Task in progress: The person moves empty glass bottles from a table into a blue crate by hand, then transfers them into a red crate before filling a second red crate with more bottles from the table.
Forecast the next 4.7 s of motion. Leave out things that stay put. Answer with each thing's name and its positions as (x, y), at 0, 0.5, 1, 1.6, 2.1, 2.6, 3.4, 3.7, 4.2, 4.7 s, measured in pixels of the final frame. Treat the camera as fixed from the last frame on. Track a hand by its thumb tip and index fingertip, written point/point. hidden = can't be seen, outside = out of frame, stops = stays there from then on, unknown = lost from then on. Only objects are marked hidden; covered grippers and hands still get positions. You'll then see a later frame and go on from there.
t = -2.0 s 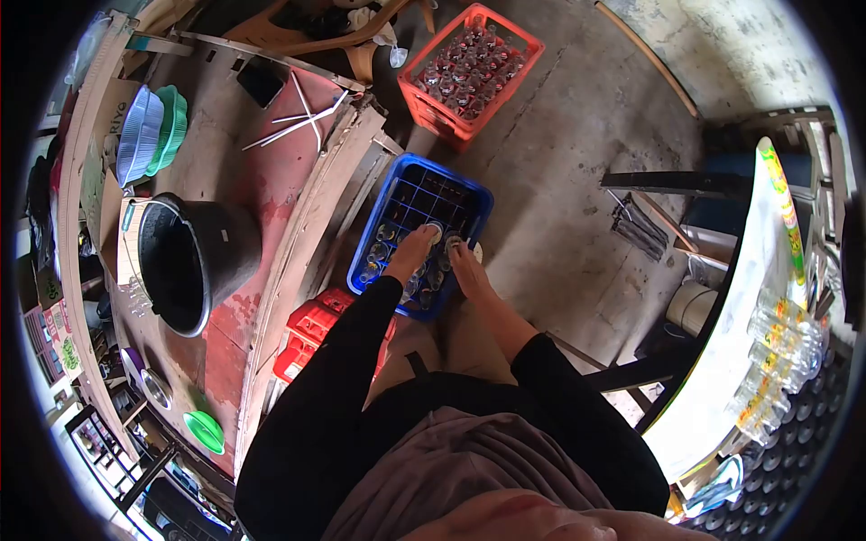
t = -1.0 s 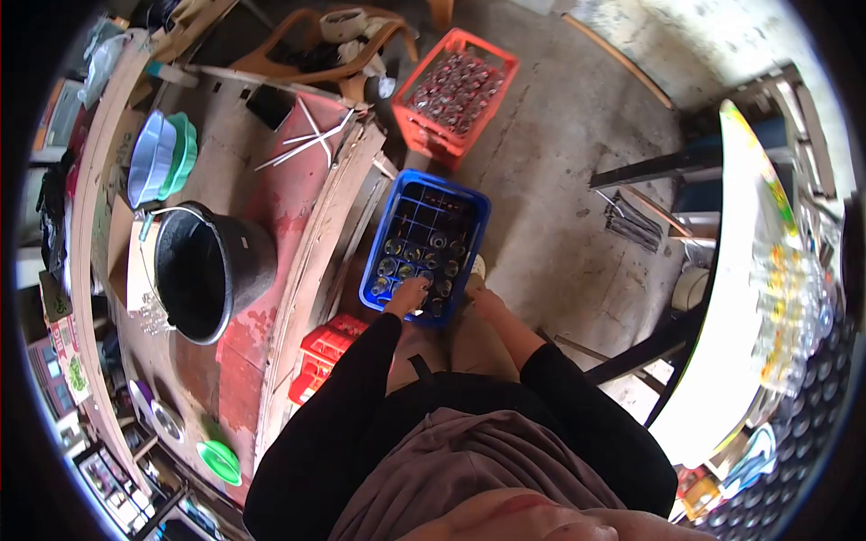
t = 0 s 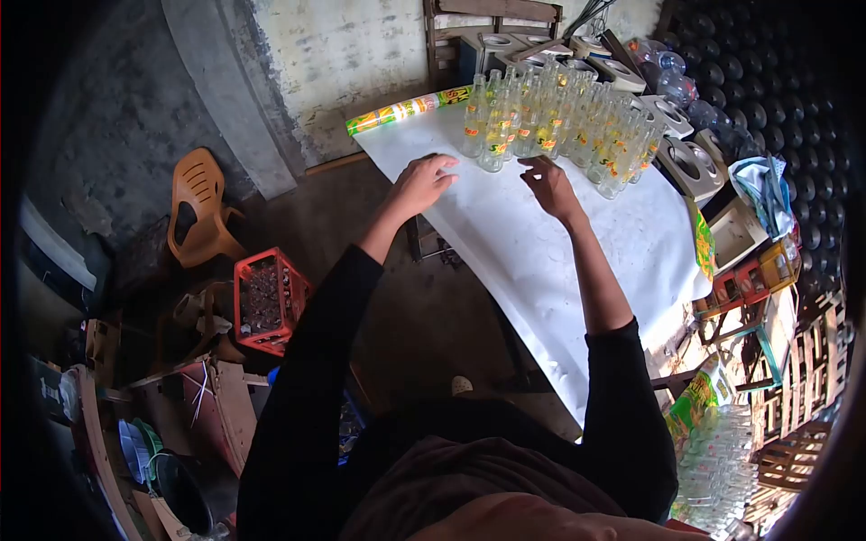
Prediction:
empty glass bottle with yellow label: (495, 138) (496, 132) (470, 162) (286, 384) (290, 386) (304, 381) (315, 382) (315, 382) hidden hidden
empty glass bottle with yellow label: hidden (513, 120) (489, 144) (294, 370) (290, 380) (302, 374) (309, 371) (322, 376) hidden hidden
left hand: (455, 174)/(454, 158) (512, 103)/(504, 79) (471, 124)/(453, 114) (272, 356)/(263, 347) (283, 384)/(276, 376) (297, 382)/(293, 374) (313, 393)/(310, 388) (321, 416)/(319, 412) (325, 432)/(322, 428) (327, 313)/(326, 304)
right hand: (526, 172)/(521, 158) (514, 92)/(509, 78) (481, 125)/(481, 111) (288, 353)/(282, 340) (290, 378)/(288, 368) (307, 380)/(300, 372) (313, 372)/(310, 366) (328, 378)/(323, 375) (368, 390)/(369, 385) (447, 225)/(445, 212)

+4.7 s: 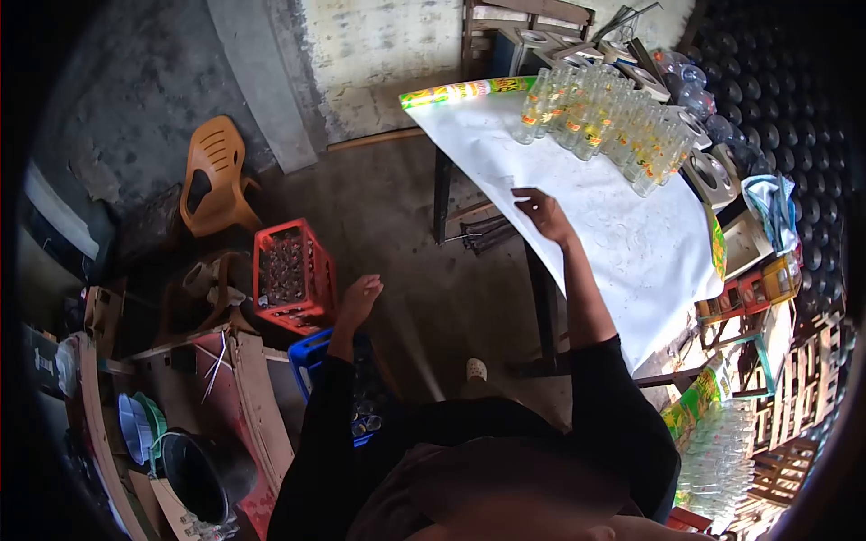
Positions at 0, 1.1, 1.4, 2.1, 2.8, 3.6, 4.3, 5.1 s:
empty glass bottle with yellow label: hidden (586, 120) (560, 140) (296, 340) (309, 336) (326, 338) hidden hidden
empty glass bottle with yellow label: hidden (609, 133) (588, 157) (372, 326) (326, 323) (338, 333) hidden hidden
left hand: (378, 282)/(375, 274) (597, 101)/(602, 89) (561, 123)/(560, 109) (289, 316)/(278, 306) (308, 334)/(302, 326) (332, 347)/(328, 339) (340, 439)/(341, 439) (399, 391)/(394, 389)
right hand: (518, 201)/(515, 189) (611, 124)/(615, 115) (591, 129)/(596, 120) (372, 301)/(377, 289) (331, 320)/(331, 311) (351, 338)/(342, 334) (424, 372)/(423, 368) (599, 180)/(597, 169)

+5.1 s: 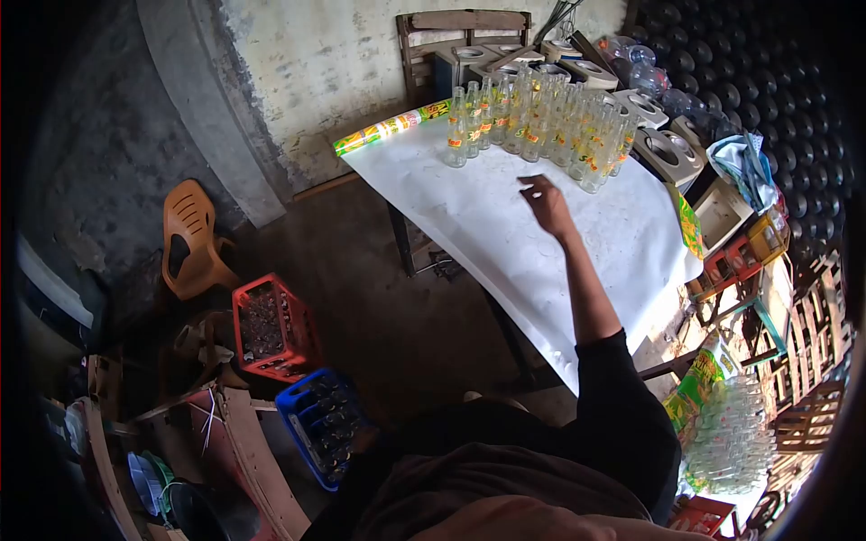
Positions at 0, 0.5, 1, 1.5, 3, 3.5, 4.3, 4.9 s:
pair of empty glass bottles: (604, 160) (604, 160) (593, 165) (411, 304) (304, 432) (308, 428) (324, 432) (301, 424)
left hand: (382, 427)/(378, 426) (385, 410)/(383, 410) (393, 441)/(388, 444) (363, 456)/(359, 455) (412, 523)/(412, 525) (405, 525)/(405, 527) (408, 529)/(408, 531) (400, 535)/(397, 535)
right hand: (523, 190)/(520, 179) (592, 118)/(600, 98) (587, 123)/(597, 118) (399, 233)/(408, 225) (279, 436)/(273, 428) (281, 427)/(277, 417) (296, 431)/(293, 420) (278, 418)/(280, 410)

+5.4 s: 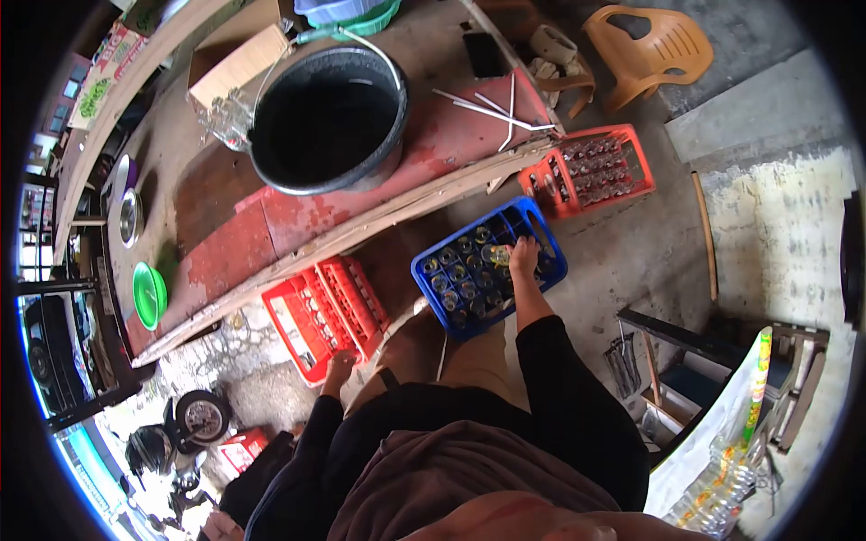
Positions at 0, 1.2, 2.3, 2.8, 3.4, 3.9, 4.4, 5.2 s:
empty glass bottle with yellow label: hidden hidden (726, 456) (726, 468) (582, 422) (516, 271) (515, 214) (507, 218)
empty glass bottle with yellow label: hidden hidden (719, 467) (705, 484) (587, 443) (548, 342) (554, 241) (529, 224)
left hand: (355, 354)/(351, 347) (448, 307)/(452, 306) (422, 373)/(422, 367) (538, 371)/(538, 357) (615, 444)/(635, 424) (539, 275)/(536, 254) (530, 222)/(527, 202) (509, 228)/(511, 209)
right hand: (507, 244)/(519, 237) (649, 450)/(658, 438) (754, 458)/(761, 458) (750, 471)/(749, 477) (630, 426)/(642, 430) (582, 291)/(602, 300) (575, 198)/(585, 209) (534, 203)/(543, 209)

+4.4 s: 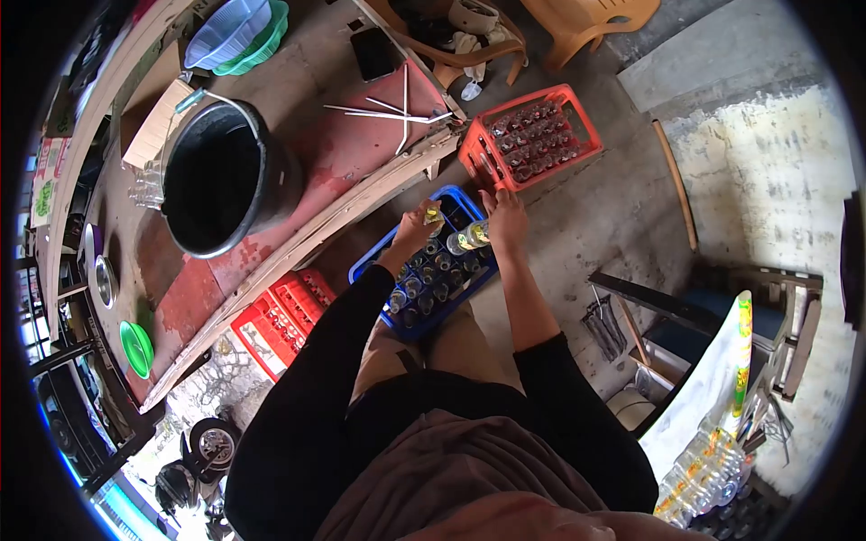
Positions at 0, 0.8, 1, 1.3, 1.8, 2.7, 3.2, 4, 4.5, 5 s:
empty glass bottle with yellow label: (471, 237) (453, 218) (449, 220) (442, 226) (444, 235) hidden hidden hidden hidden hidden
pair of empty glass bottles: hidden hidden hidden hidden hidden (690, 491) (690, 491) (693, 466) (671, 481) (585, 418)
left hand: (443, 221)/(438, 200) (435, 223)/(435, 203) (431, 228)/(431, 208) (431, 230)/(433, 213) (411, 273)/(414, 263) (451, 337)/(452, 329) (435, 342)/(434, 340) (393, 385)/(388, 378) (406, 371)/(403, 362) (368, 355)/(365, 348)
right hand: (484, 189)/(499, 197) (456, 194)/(466, 199) (444, 211)/(455, 212) (431, 231)/(439, 227) (448, 278)/(450, 277) (632, 461)/(635, 458) (702, 494)/(710, 497) (727, 462)/(735, 461) (711, 485)/(717, 484) (628, 415)/(640, 411)

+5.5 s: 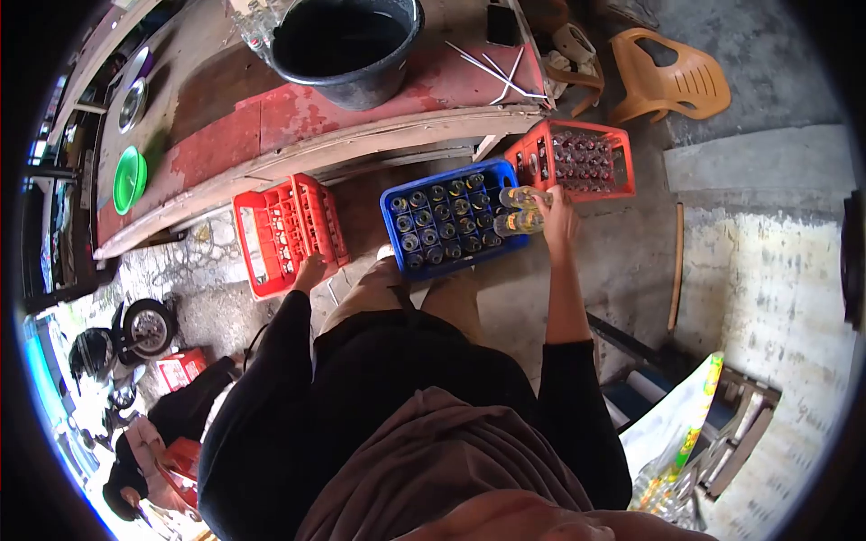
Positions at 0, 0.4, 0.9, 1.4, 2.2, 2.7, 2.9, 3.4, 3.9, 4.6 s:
pair of empty glass bottles: (521, 211) (514, 188) (502, 185) (500, 183) (498, 184) (502, 191) (501, 194) (503, 189) hidden hidden
left hand: (327, 258)/(326, 253) (368, 307)/(364, 301) (398, 356)/(394, 355) (406, 356)/(398, 353) (413, 360)/(404, 358) (408, 347)/(404, 347) (406, 348)/(403, 351) (406, 350)/(404, 349) (363, 318)/(352, 311) (310, 288)/(304, 282)
right hand: (537, 193)/(551, 189) (520, 165)/(531, 158) (504, 166)/(511, 157) (501, 169)/(501, 163) (501, 160)/(502, 163) (497, 181)/(501, 179) (501, 189)/(503, 187) (503, 194)/(500, 189) (524, 224)/(520, 220) (467, 335)/(468, 329)

